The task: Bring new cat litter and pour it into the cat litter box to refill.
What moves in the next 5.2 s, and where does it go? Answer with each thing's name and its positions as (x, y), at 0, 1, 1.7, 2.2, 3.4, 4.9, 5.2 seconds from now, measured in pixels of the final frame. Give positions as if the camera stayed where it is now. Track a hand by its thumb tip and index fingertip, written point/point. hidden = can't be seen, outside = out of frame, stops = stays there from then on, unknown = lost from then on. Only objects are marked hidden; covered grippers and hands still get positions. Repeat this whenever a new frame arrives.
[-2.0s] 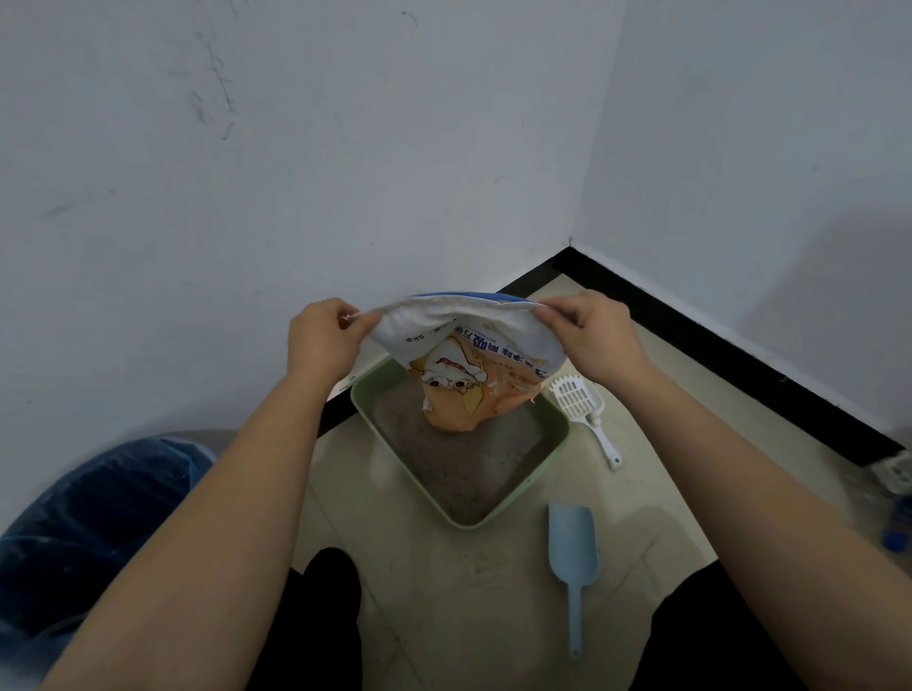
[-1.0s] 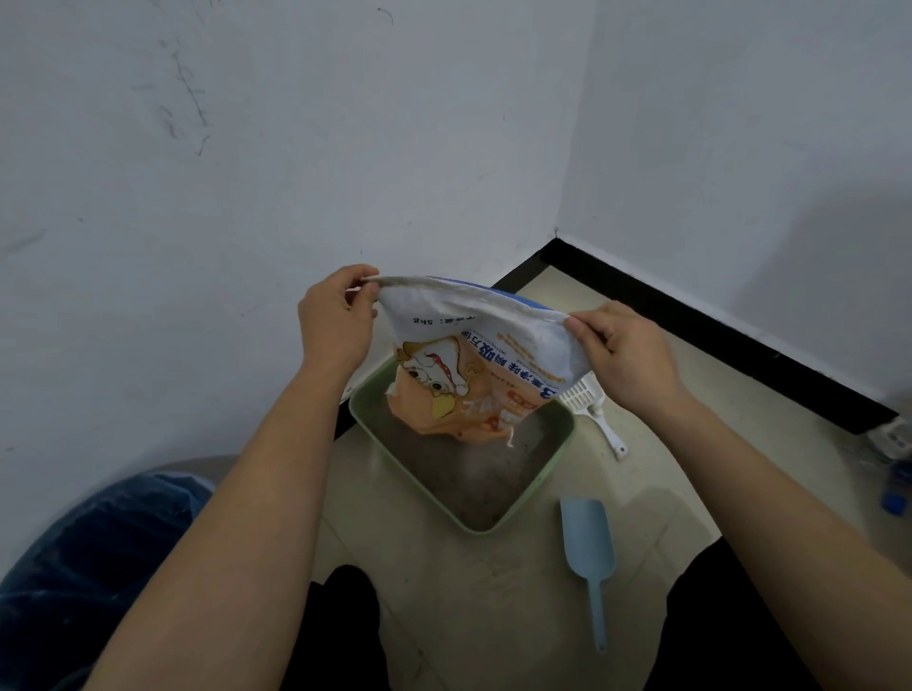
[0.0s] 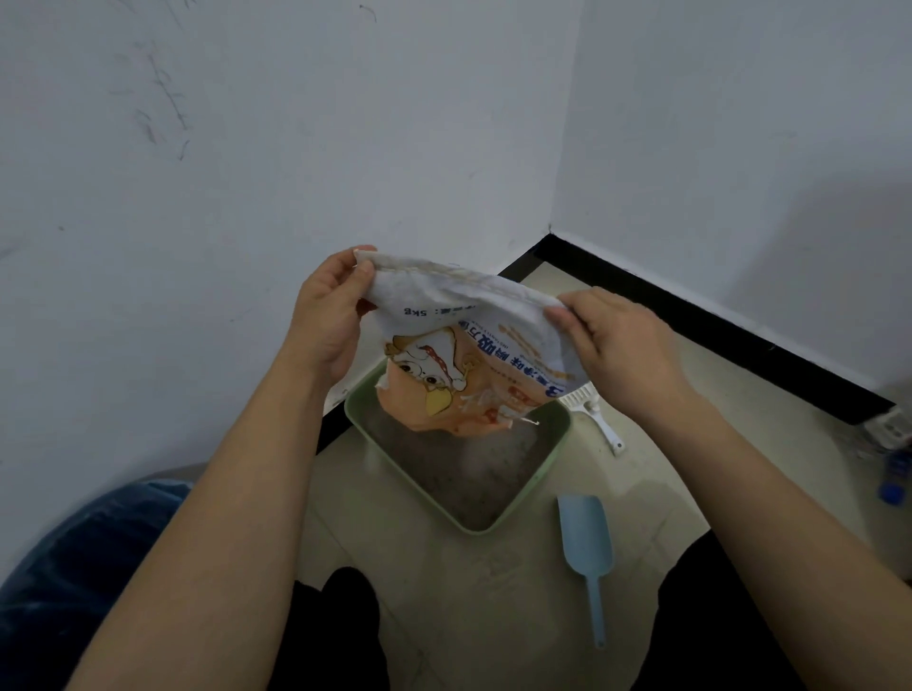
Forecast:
white and orange cat litter bag: (463, 348) (505, 349) (492, 359) (473, 347) (472, 349) hidden hidden
left hand: (371, 266)/(380, 255) (451, 465)/(467, 461) (434, 443)/(462, 445) (425, 434)/(454, 443) (438, 423)/(451, 428) unknown
right hand: (558, 303)/(561, 310) (582, 274)/(580, 306) (572, 266)/(574, 260) (556, 256)/(556, 259) (532, 297)/(531, 289) unknown

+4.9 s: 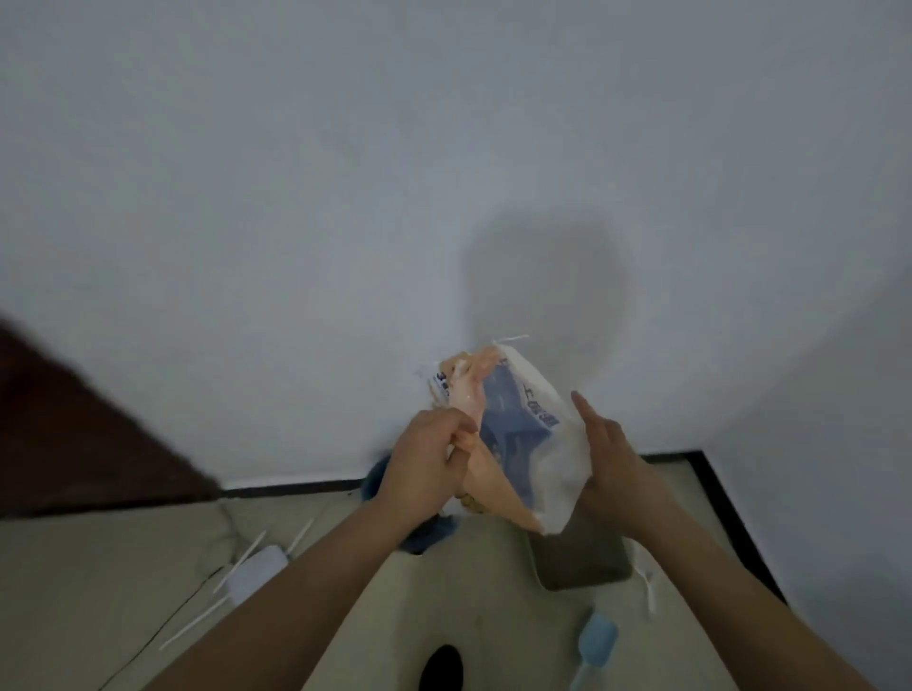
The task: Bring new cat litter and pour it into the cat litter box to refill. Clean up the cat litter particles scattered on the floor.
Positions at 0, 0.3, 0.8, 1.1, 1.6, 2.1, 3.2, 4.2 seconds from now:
white and orange cat litter bag: (507, 439) outside hidden hidden hidden hidden hidden hidden
left hand: (457, 442)/(471, 433) outside unknown
right hand: (546, 464)/(575, 394) (294, 650)/(307, 497) unknown

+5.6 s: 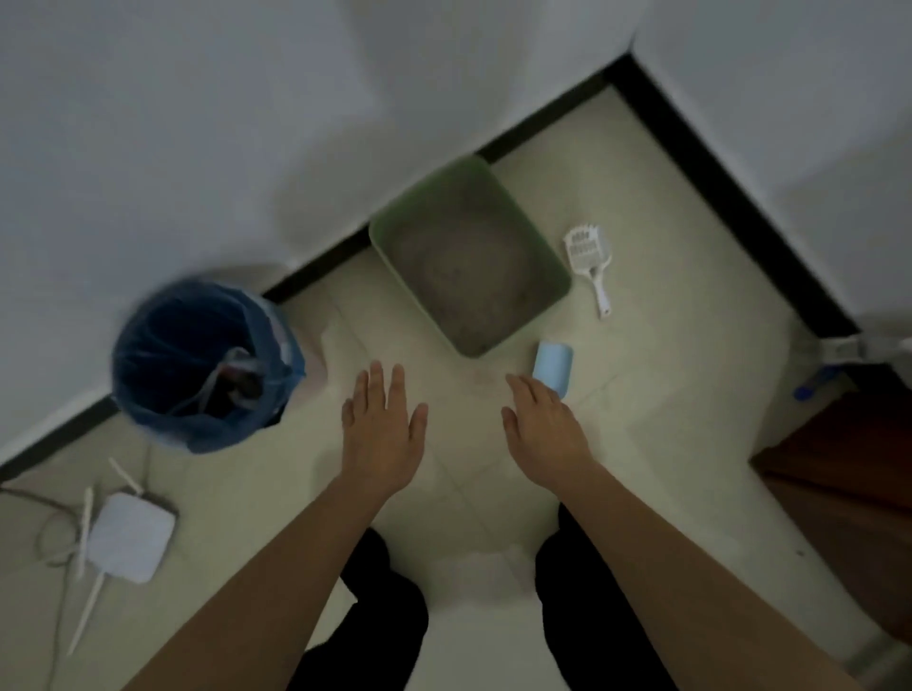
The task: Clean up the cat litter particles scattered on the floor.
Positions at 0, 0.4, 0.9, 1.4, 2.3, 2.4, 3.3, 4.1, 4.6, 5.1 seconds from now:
left hand: (419, 401)/(392, 363) (406, 423)/(381, 410) (361, 394)/(341, 380) (387, 399)/(378, 374) (374, 385)/(375, 361) (366, 409)/(368, 390) (407, 430)/(396, 400) (406, 428)/(388, 403) (303, 497)/(273, 501) (415, 431)/(394, 407)
right hand: (506, 411)/(514, 379) (469, 414)/(485, 386) (408, 426)/(424, 385) (410, 361)/(419, 326) (385, 323)/(390, 297) (375, 344)/(373, 318) (409, 389)/(402, 361) (432, 450)/(441, 398) (408, 455)/(413, 403) (436, 441)/(449, 391)

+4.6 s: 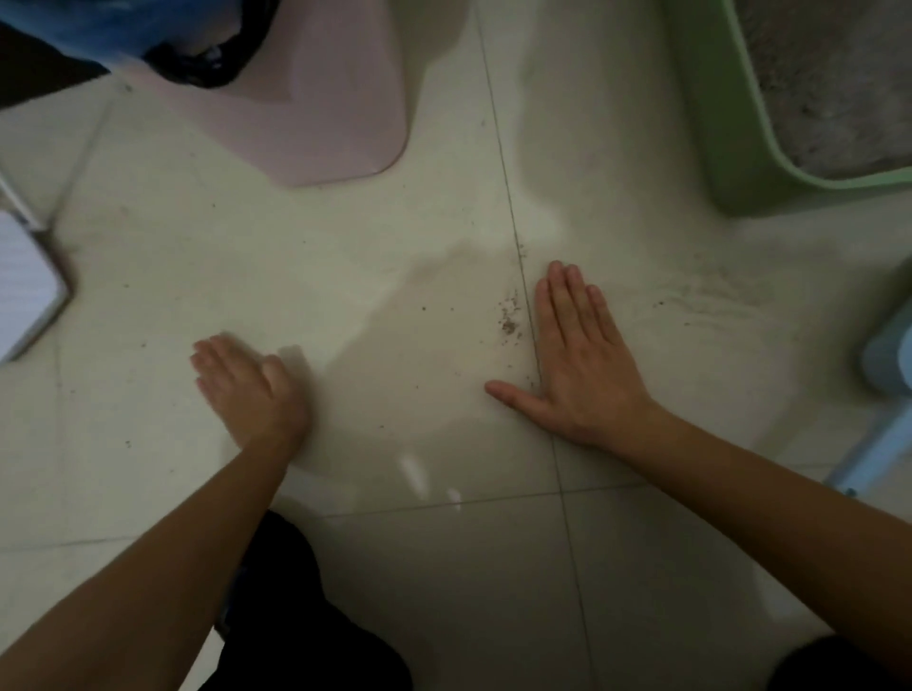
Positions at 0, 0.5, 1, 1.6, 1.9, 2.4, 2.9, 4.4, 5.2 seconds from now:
small bunch of cat litter granules: (509, 322) (517, 331) (510, 324) (504, 326) (518, 324) (514, 313) (482, 318) (504, 324) (531, 323)
left hand: (262, 360)/(215, 344) (532, 331)/(507, 265) (398, 295)/(401, 251) (460, 325)/(455, 305) (514, 332)/(503, 309) (504, 282)/(501, 288) outside (419, 313)/(425, 302) (520, 323)/(518, 322)
right hand: (492, 378)/(550, 277) (565, 377)/(641, 284) (511, 374)/(524, 288) (502, 327)/(510, 324) (609, 309)/(608, 311) (587, 203)/(589, 208) outside (502, 323)/(509, 319) (609, 295)/(612, 293)

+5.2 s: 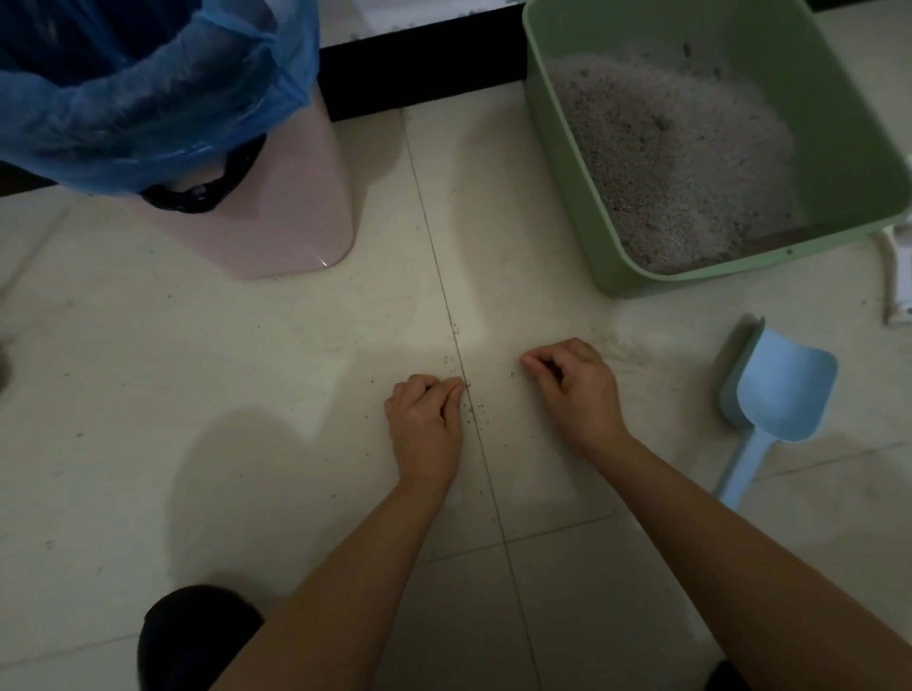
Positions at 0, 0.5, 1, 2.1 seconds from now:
left hand: (459, 387)/(457, 387) (461, 383)/(458, 383) (448, 377)/(449, 376) (49, 22)/outside
right hand: (529, 360)/(532, 358) (512, 372)/(516, 370) (512, 347)/(516, 352) outside

